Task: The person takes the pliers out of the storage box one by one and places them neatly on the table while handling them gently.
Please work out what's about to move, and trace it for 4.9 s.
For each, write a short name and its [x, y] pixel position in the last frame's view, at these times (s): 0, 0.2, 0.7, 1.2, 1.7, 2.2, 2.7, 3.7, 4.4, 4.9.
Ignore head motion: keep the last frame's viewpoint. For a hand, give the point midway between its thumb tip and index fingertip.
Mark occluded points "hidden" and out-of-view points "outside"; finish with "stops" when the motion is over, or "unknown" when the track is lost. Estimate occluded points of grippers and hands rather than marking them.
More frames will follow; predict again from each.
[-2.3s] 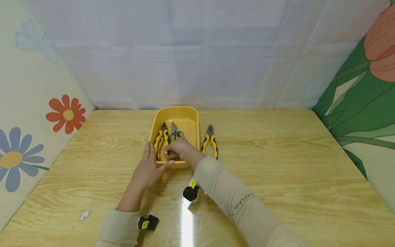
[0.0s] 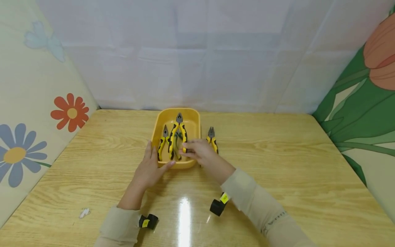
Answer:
yellow and black pliers: [179, 127] [181, 127] [185, 126] [197, 128] [206, 128] [212, 130] [217, 132] [226, 138] [231, 139] [230, 140]
right hand: [185, 143] [188, 144] [194, 145] [203, 147] [212, 147] [219, 149] [223, 151] [232, 154] [237, 156] [238, 157]

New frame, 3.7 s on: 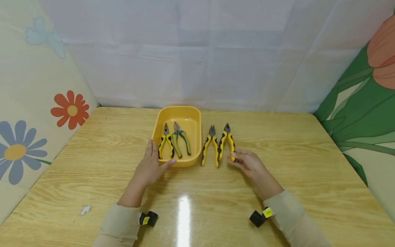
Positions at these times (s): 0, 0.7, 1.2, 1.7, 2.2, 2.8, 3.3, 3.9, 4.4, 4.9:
right hand: [233, 153] [238, 155] [239, 156] [238, 158] [238, 158] [238, 158] [237, 160] [241, 166] [240, 160] [240, 158]

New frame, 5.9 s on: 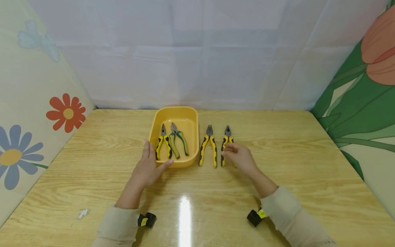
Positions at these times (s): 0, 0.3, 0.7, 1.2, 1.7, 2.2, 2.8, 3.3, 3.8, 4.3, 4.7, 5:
right hand: [225, 149] [220, 147] [214, 147] [208, 145] [201, 143] [196, 143] [191, 141] [187, 140] [184, 140] [183, 141] [181, 143] [180, 143]

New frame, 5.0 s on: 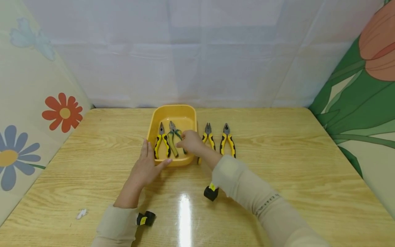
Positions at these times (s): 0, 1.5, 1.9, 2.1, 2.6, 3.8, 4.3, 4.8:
right hand: [179, 142] [181, 148] [181, 149] [182, 151] [182, 149] [181, 143] stops

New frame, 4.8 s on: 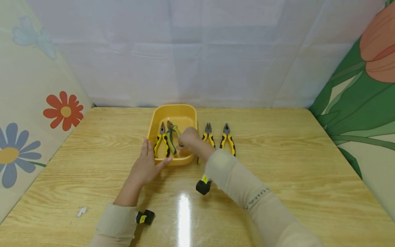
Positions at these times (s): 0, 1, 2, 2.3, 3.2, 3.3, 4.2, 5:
green-handled pliers: [172, 131] [177, 124] [185, 126] [190, 128] [202, 128] [204, 128] [220, 132] [232, 134]
right hand: [180, 140] [187, 135] [199, 140] [202, 143] [213, 144] [216, 144] [231, 149] [243, 151]

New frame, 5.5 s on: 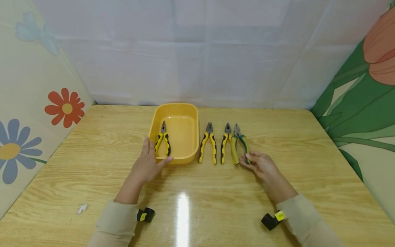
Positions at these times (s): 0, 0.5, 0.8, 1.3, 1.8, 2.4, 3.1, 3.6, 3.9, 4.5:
green-handled pliers: [238, 137] [243, 137] [244, 138] stops
right hand: [248, 154] [253, 154] [254, 154] [254, 154] [255, 155] [254, 155] [255, 160] [255, 162] [256, 159] [257, 153]

